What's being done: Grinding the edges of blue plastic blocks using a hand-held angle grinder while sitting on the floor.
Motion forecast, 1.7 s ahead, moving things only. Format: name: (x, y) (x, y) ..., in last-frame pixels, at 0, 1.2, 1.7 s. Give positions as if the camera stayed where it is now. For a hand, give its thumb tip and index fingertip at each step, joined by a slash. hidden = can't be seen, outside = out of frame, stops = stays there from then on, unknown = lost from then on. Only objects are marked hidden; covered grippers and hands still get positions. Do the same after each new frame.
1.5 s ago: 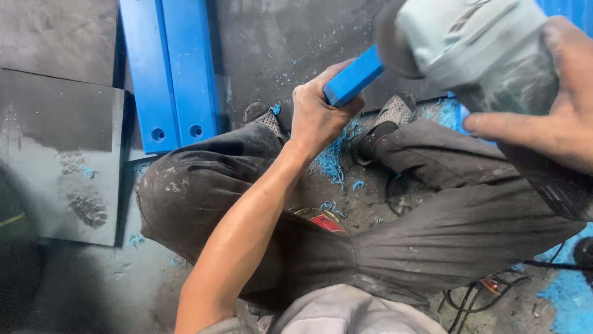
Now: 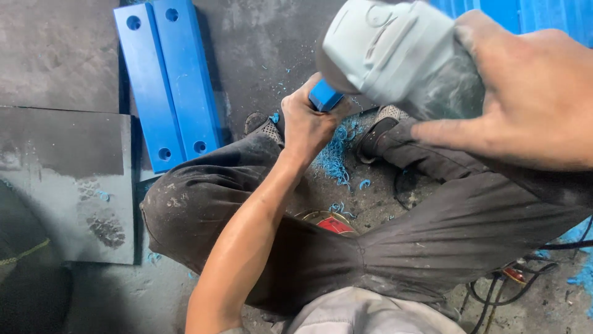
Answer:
blue plastic block: (326, 94) (336, 79) (337, 70)
grey and green angle grinder: (431, 79) (485, 59) (522, 87)
left hand: (346, 98)/(339, 69) (343, 104)/(334, 72) (339, 105)/(320, 85)
right hand: (422, 124)/(451, 40) (459, 101)/(469, 9) (518, 92)/(487, 105)

